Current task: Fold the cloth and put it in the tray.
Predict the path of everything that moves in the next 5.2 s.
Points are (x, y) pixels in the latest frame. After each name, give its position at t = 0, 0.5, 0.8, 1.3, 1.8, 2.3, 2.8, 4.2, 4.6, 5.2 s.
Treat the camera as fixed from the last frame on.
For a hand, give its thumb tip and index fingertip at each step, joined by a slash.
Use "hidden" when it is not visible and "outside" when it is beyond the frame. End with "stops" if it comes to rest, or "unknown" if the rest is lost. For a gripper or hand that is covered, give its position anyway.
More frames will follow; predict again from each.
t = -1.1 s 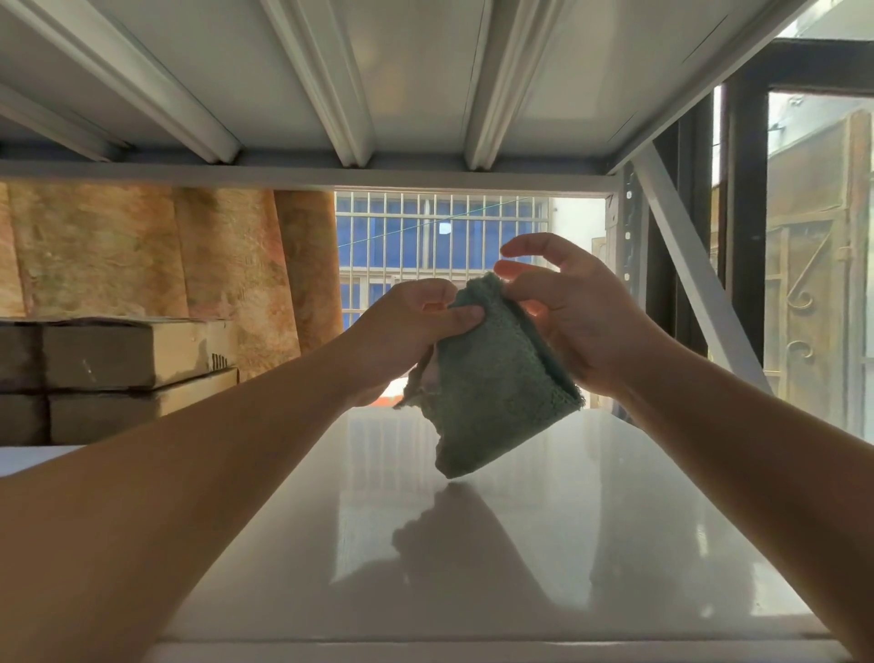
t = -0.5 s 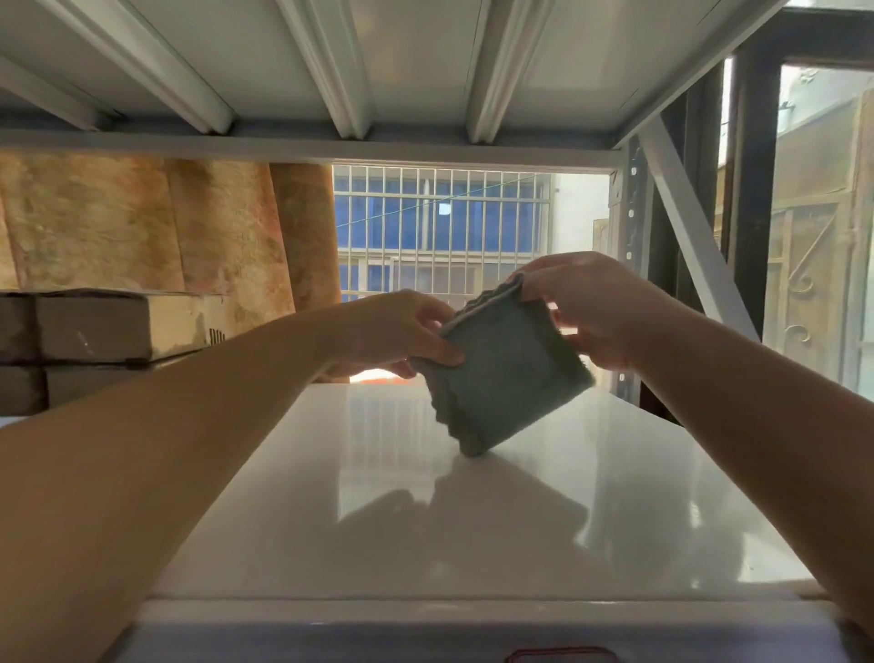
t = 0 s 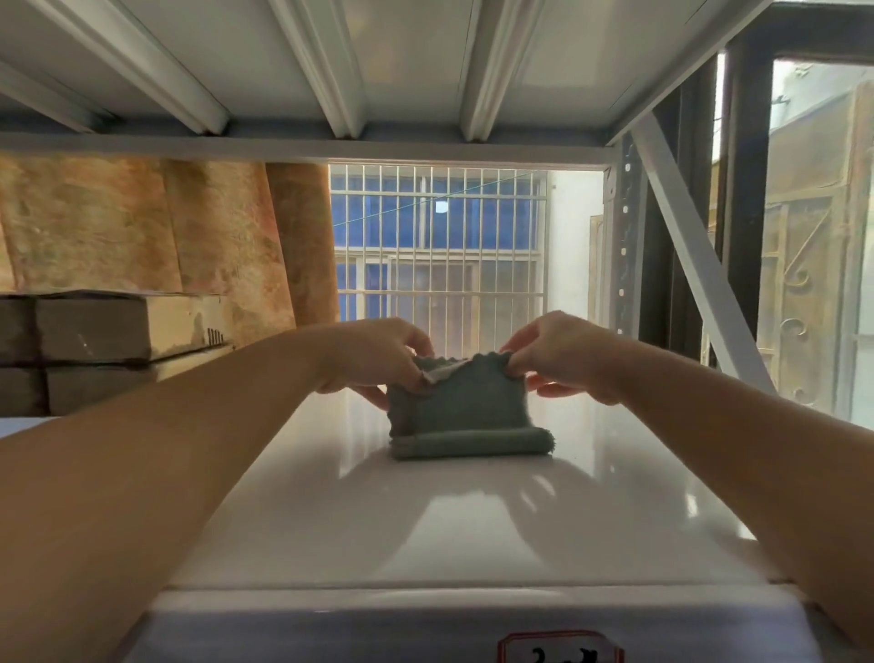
green cloth: (467, 407) (465, 402) (469, 407) (472, 426) (477, 423) (484, 411) (499, 410) (150, 334) (84, 387) (95, 407)
left hand: (432, 389)/(436, 377) (436, 349)/(439, 350) (460, 374)/(467, 373) (481, 394)/(454, 414) (472, 412)/(453, 417) (466, 399)/(475, 381) (471, 404)/(491, 395) (94, 317)/(101, 323) (30, 365)/(7, 365) (37, 388)/(78, 389)
right hand: (507, 370)/(495, 365) (488, 366)/(493, 367) (508, 374)/(505, 372) (487, 403)/(492, 401) (507, 412)/(491, 409) (515, 399)/(498, 385) (531, 402)/(509, 395) (206, 333)/(210, 328) unknown

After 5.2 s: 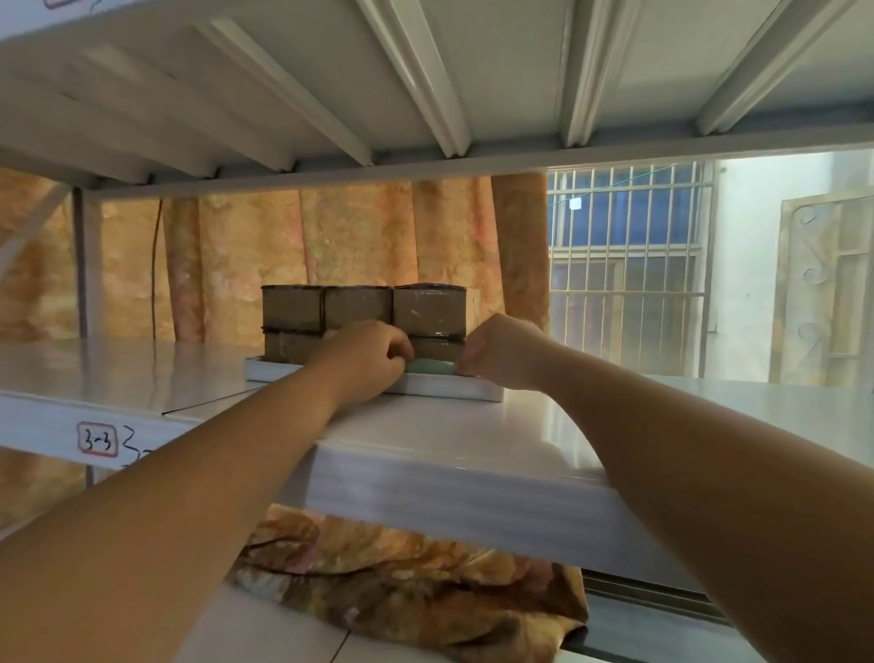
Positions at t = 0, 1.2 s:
right hand: (462, 360)/(466, 366) (496, 372)/(458, 358)

